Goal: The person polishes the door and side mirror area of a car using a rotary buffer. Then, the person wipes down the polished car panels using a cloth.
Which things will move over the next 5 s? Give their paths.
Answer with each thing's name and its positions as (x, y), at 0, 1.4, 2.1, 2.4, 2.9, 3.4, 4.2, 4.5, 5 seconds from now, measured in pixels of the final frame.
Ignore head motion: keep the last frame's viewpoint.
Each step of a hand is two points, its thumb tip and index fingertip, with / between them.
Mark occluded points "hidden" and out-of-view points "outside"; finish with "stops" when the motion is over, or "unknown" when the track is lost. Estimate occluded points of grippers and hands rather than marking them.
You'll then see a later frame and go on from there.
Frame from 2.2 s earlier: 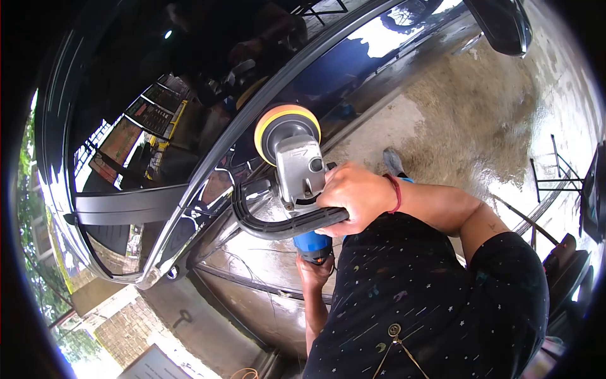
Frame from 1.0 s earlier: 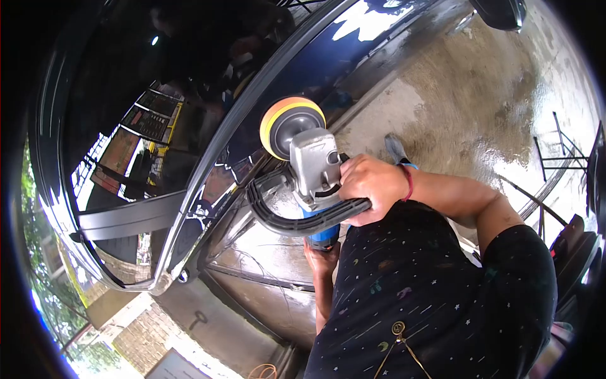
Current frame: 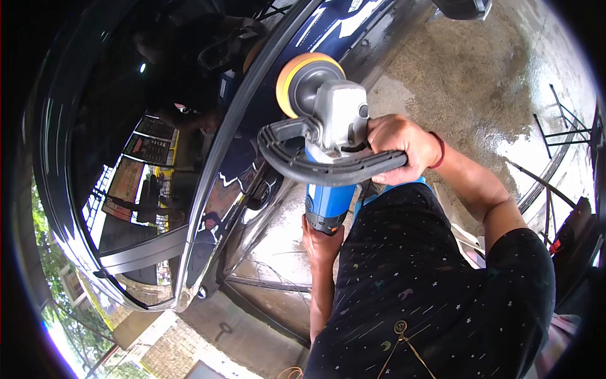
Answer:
blue and silver rotary buffer with orange pad: (334, 133) (260, 251) (265, 249) (263, 249) (248, 256) (239, 257) (251, 252) (252, 254) (294, 215)
left hand: (339, 223)/(311, 207) (317, 265)/(308, 258) (322, 263)/(314, 255) (326, 266)/(314, 258) (318, 283)/(305, 273) (314, 284)/(302, 277) (324, 284)/(310, 274) (321, 270)/(311, 264) (352, 252)/(333, 240)
right hand: (376, 177)/(386, 168) (259, 298)/(236, 293) (263, 294)/(242, 293) (259, 296)/(239, 294) (240, 300)/(225, 298) (229, 301)/(215, 299) (242, 299)/(223, 296) (245, 300)/(227, 298) (291, 273)/(262, 272)

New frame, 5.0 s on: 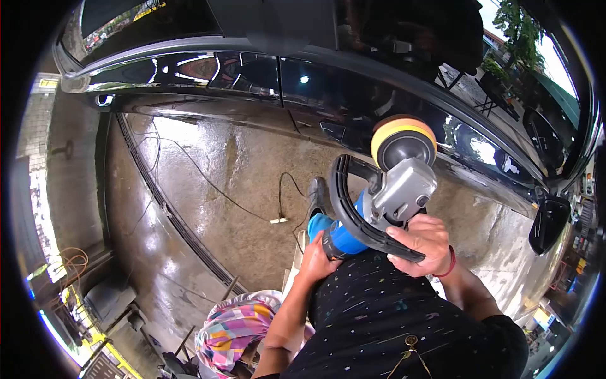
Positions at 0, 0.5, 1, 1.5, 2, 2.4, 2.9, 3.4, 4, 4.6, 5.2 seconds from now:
blue and silver rotary buffer with orange pad: (393, 197) (300, 177) (396, 202) (314, 171) (419, 193) (465, 207) (346, 189) (393, 194) (493, 216) (487, 209) (517, 221)
left hand: (341, 257)/(332, 231) (307, 233)/(298, 221) (343, 256)/(338, 234) (302, 258)/(295, 246) (349, 268)/(344, 250) (379, 262)/(375, 232) (302, 255)/(295, 241) (325, 257)/(319, 236) (421, 251)/(416, 221) (412, 258)/(412, 230) (463, 249)/(465, 226)
right hand: (389, 252)/(385, 226) (301, 241)/(278, 214) (404, 258)/(406, 235) (333, 253)/(317, 219) (456, 264)/(466, 236) (484, 257)/(500, 239) (387, 265)/(389, 239) (431, 266)/(448, 247) (506, 256)/(519, 243) (511, 258)/(526, 244) (525, 254)/(532, 239)

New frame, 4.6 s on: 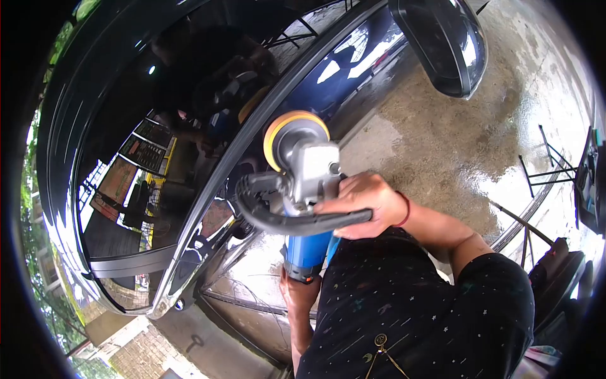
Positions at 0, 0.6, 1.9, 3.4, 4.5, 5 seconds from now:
blue and silver rotary buffer with orange pad: (309, 186) (364, 127) (328, 308) (431, 335) (502, 233) (506, 225)
gray and yellow microfiber cloth: hidden hidden hidden (490, 327) (469, 297) (465, 312)
left hand: (317, 271)/(295, 257) (337, 234)/(312, 221) (348, 321)/(342, 317) (436, 345)/(426, 338) (506, 236)/(504, 233) (511, 225)/(508, 224)
right hand: (339, 228)/(318, 207) (404, 160)/(392, 123) (350, 324)/(329, 323) (442, 312)/(427, 340) (457, 307)/(454, 294) (457, 319)/(455, 319)

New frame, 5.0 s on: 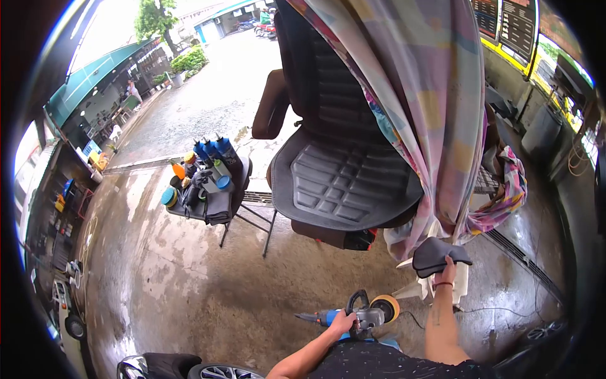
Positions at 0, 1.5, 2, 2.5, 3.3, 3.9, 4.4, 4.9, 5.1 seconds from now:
blue and silver rotary buffer with orange pad: (360, 318) (353, 372) (366, 365) (345, 368) (325, 370) (324, 367) (322, 369) (324, 372) (328, 377)
gray and yellow microfiber cloth: (438, 256) outside outside outside outside outside outside outside outside
left hand: (355, 312)/(357, 317) (363, 361)/(360, 362) (373, 354)/(371, 355) (354, 359)/(351, 359) (338, 363)/(335, 362) (336, 361)/(333, 358) (332, 362)/(328, 357) (334, 364)/(330, 363) (339, 369)/(335, 369)
right hand: (447, 254)/(448, 250) outside outside outside outside outside outside outside outside

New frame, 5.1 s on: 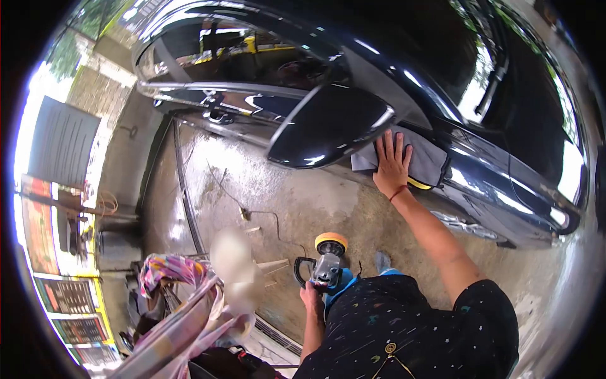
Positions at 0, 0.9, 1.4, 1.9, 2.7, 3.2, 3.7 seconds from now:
blue and silver rotary buffer with orange pad: (327, 271) (260, 267) (249, 250) (250, 249) (256, 244) stops
gray and yellow microfiber cloth: (401, 158) (226, 107) (187, 99) (235, 114) (193, 100) (240, 114) (192, 99)
left hand: (309, 279)/(314, 280) (252, 272)/(257, 272) (245, 260)/(247, 258) (244, 257)/(247, 257) (250, 255)/(251, 254) stops
right hand: (381, 165)/(377, 136) (223, 115)/(212, 99) (188, 106)/(180, 102) (238, 124)/(222, 112) (194, 109)/(186, 105) (241, 123)/(228, 103) (191, 108)/(184, 102)

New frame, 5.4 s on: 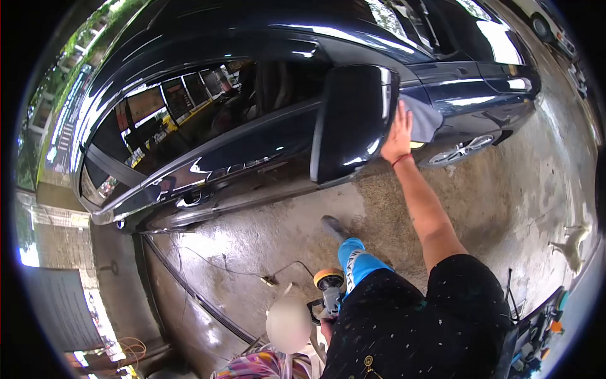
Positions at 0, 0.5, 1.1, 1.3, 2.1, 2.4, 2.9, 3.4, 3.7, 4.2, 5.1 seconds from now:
blue and silver rotary buffer with orange pad: (330, 300) (333, 283) (336, 256) (338, 254) (327, 256) (329, 257) (331, 261) (334, 265) (333, 266) (331, 262) (340, 255)
gray and yellow microfiber cloth: (417, 121) (474, 166) (389, 143) (392, 116) (501, 139) (402, 124) (488, 91) (482, 133) (390, 133) (389, 137) (412, 120)
left hand: (324, 313)/(329, 316) (326, 294)/(330, 297) (323, 268)/(328, 270) (321, 266)/(326, 269) (316, 269)/(316, 271) (315, 267)/(318, 268) (318, 271)/(324, 273) (325, 276)/(327, 279) (322, 277)/(324, 279) (321, 276)/(322, 278) (331, 269)/(330, 270)
right hand: (381, 129)/(383, 103) (479, 154)/(485, 148) (353, 142)/(353, 116) (387, 128)/(391, 91) (486, 133)/(484, 128) (363, 140)/(366, 113) (476, 94)/(483, 88) (482, 129)/(479, 123) (355, 137)/(362, 122) (382, 131)/(385, 118) (396, 134)/(407, 109)

